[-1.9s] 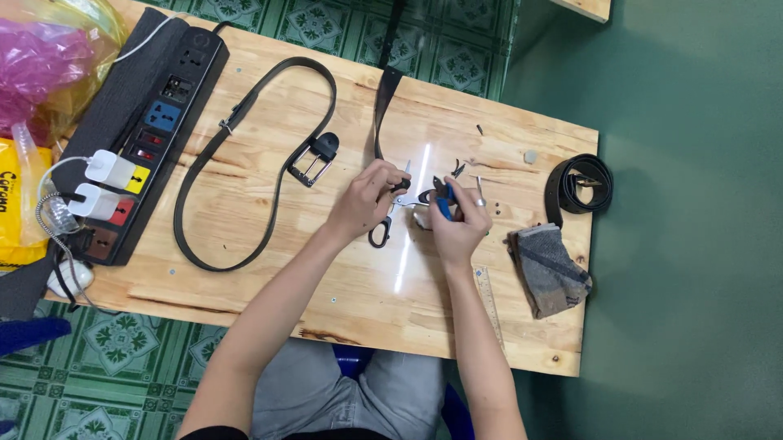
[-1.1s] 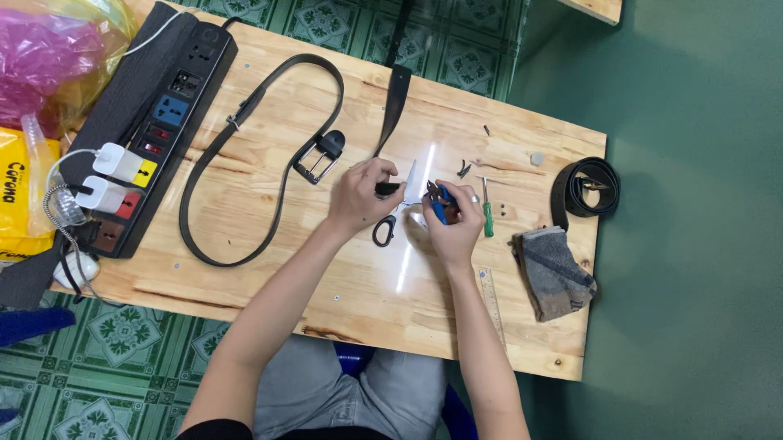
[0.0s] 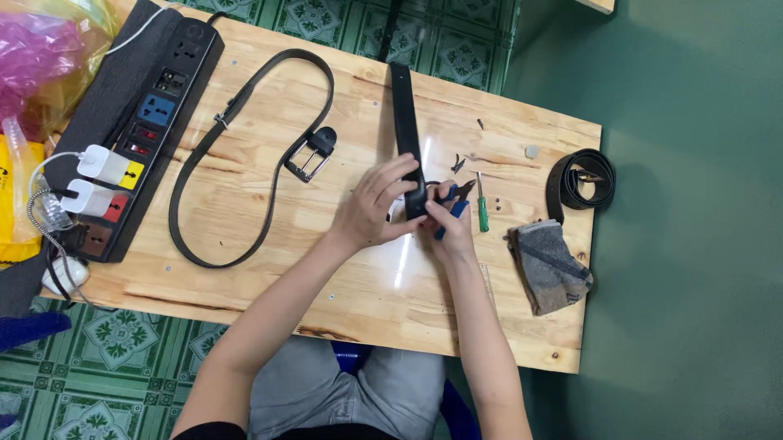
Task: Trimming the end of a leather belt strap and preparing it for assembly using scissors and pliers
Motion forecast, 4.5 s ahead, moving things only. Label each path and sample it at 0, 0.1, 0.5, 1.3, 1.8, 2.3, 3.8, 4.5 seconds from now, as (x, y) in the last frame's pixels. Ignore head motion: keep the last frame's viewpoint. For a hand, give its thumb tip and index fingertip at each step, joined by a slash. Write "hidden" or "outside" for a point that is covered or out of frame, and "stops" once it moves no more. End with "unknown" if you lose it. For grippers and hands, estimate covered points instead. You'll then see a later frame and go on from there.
black leather belt strap: (406, 128) (409, 128) (410, 125) (399, 121) (391, 116) stops
blue-handled pliers: (456, 200) (459, 202) (457, 202) (441, 203) (428, 203) stops
left hand: (429, 214)/(418, 184) (431, 220)/(427, 178) (425, 205)/(427, 177) (412, 193)/(409, 178) (398, 173)/(400, 162) (403, 174)/(402, 164) (397, 180)/(402, 176) (406, 184)/(407, 170)
right hand: (427, 200)/(440, 194) (431, 201)/(446, 196) (427, 199)/(444, 194) (414, 197)/(429, 194) (416, 201)/(428, 178) (419, 200)/(431, 175) (421, 196)/(425, 181) (421, 197)/(426, 180)

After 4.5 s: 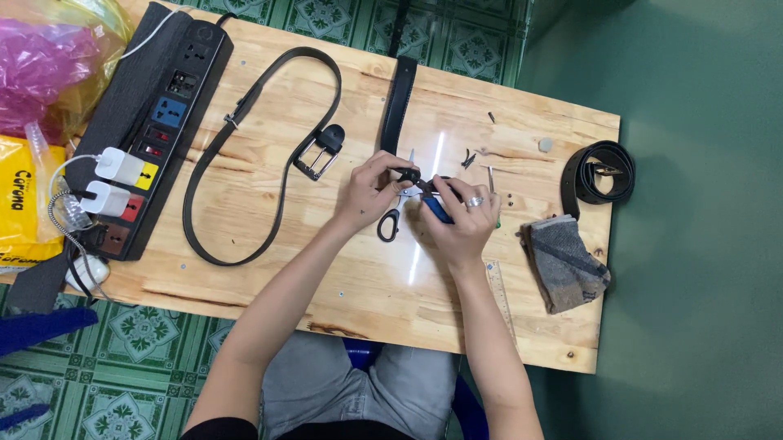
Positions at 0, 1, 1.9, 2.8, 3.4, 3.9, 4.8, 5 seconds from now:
blue-handled pliers: (433, 198) (435, 198) (436, 200) (450, 192) (453, 193) (436, 200) (431, 202) (430, 203)
left hand: (413, 181)/(413, 167) (411, 177)/(415, 173) (406, 182)/(414, 175) (416, 183)/(413, 167) (411, 178)/(391, 181) (402, 174)/(385, 185) (406, 191)/(405, 182) (404, 190)/(407, 182)
right hand: (427, 194)/(432, 177) (433, 197)/(435, 178) (431, 198)/(435, 184) (433, 191)/(448, 172) (434, 190)/(452, 171) (424, 195)/(436, 177) (427, 199)/(428, 182) (427, 198)/(428, 183)

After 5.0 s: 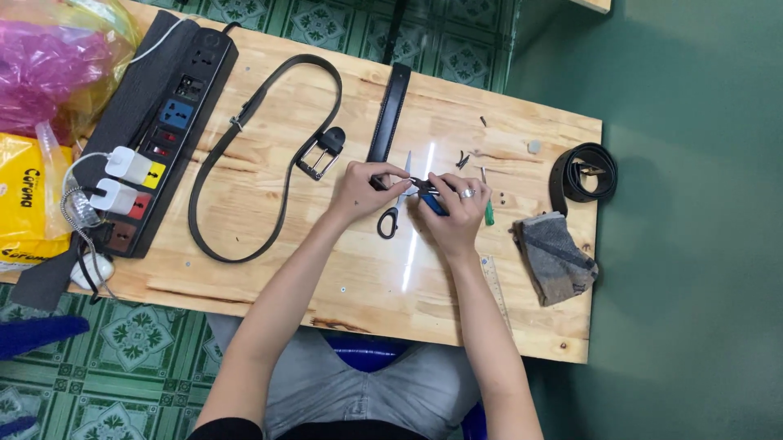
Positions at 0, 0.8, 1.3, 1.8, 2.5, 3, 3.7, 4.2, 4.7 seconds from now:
black leather belt strap: (388, 119) (385, 121) (370, 124) (320, 103) (412, 129) (415, 142) (383, 136) (443, 137) (478, 151)
blue-handled pliers: (431, 196) (438, 192) (449, 188) (454, 185) (457, 182) (455, 182) (455, 192) (473, 189) (494, 191)
left hand: (406, 184)/(408, 176) (397, 176)/(397, 174) (379, 167)/(377, 166) (424, 143)/(372, 139) (443, 244)/(413, 255) (424, 267)/(411, 265) (414, 218)/(414, 204) (446, 256)/(448, 251) (441, 242)/(449, 197)
right hand: (428, 191)/(428, 176) (434, 190)/(441, 174) (442, 186)/(454, 168) (447, 183)/(462, 167) (446, 178)/(461, 164) (444, 179)/(460, 164) (435, 191)/(436, 184) (448, 188)/(460, 181) (472, 181)/(485, 179)

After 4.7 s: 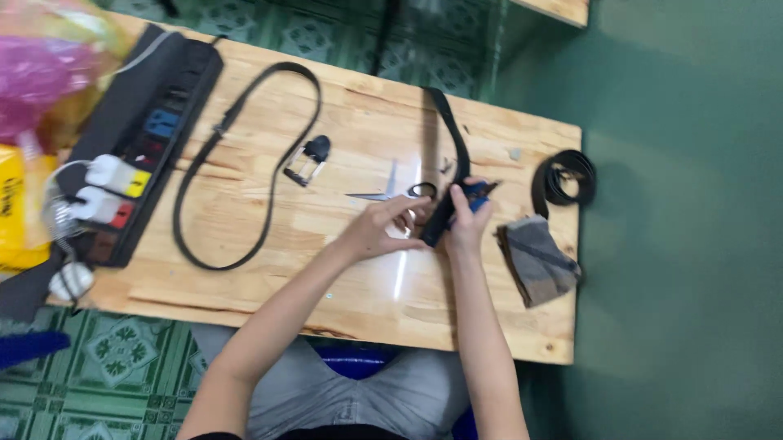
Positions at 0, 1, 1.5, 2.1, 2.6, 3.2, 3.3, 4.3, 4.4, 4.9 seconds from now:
black leather belt strap: (461, 156) (407, 140) (375, 134) (322, 146) (330, 148) (336, 129) (338, 129) (358, 129) stops
blue-handled pliers: (478, 196) (446, 201) (418, 206) (413, 207) (406, 210) (492, 188) (504, 188) (506, 199) stops
left hand: (426, 246)/(432, 201) (396, 197)/(403, 174) (374, 185)/(376, 156) (373, 171)/(361, 159) (379, 171)/(374, 164) (367, 168)/(369, 164) (366, 167)/(367, 159) (375, 170)/(375, 174) stops
right hand: (457, 186)/(469, 185) (428, 188)/(434, 180) (401, 200)/(406, 188) (389, 211)/(404, 182) (390, 211)/(397, 185) (478, 173)/(508, 163) (491, 176)/(520, 166) (493, 205)/(493, 202) (489, 202)/(491, 200) (499, 203)/(496, 206)

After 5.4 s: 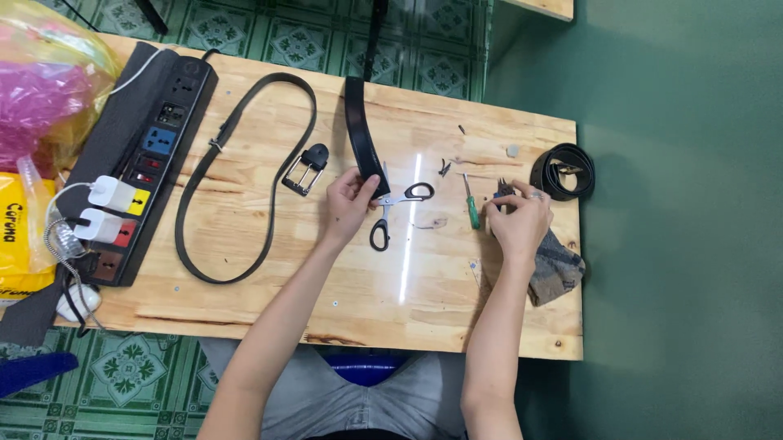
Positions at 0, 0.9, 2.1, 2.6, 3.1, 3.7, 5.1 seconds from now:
black leather belt strap: (361, 138) (377, 145) (379, 147) (379, 145) (380, 144) (383, 143) (388, 144)
left hand: (377, 178)/(377, 178) (396, 201)/(394, 185) (395, 204)/(394, 191) (395, 208)/(396, 195) (395, 208)/(394, 193) (398, 207)/(399, 192) (404, 209)/(392, 182)
right hand: (490, 207)/(493, 204) (407, 199)/(409, 194) (398, 210)/(396, 201) (401, 207)/(398, 205) (399, 207)/(402, 187) (398, 208)/(404, 186) (409, 210)/(417, 178)

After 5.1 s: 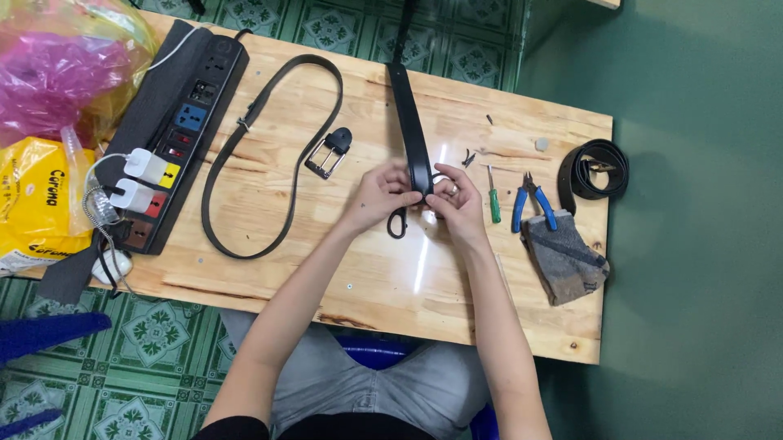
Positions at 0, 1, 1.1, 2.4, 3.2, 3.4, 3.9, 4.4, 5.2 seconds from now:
black leather belt strap: (411, 128) (452, 93) (447, 87) (442, 89) (442, 85) (442, 84) (437, 82) (431, 95) (435, 83)
left hand: (423, 196)/(413, 168) (460, 137)/(466, 119) (455, 129)/(464, 112) (447, 132)/(463, 135) (450, 126)/(463, 130) (450, 125)/(465, 129) (447, 129)/(463, 132) (443, 146)/(453, 150) (457, 119)/(463, 117)
right hand: (428, 198)/(439, 166) (476, 153)/(479, 132) (470, 155)/(472, 128) (472, 145)/(471, 148) (471, 146)/(484, 146) (473, 143)/(478, 144) (481, 136)/(475, 148) (479, 158)/(486, 139) (464, 145)/(472, 138)

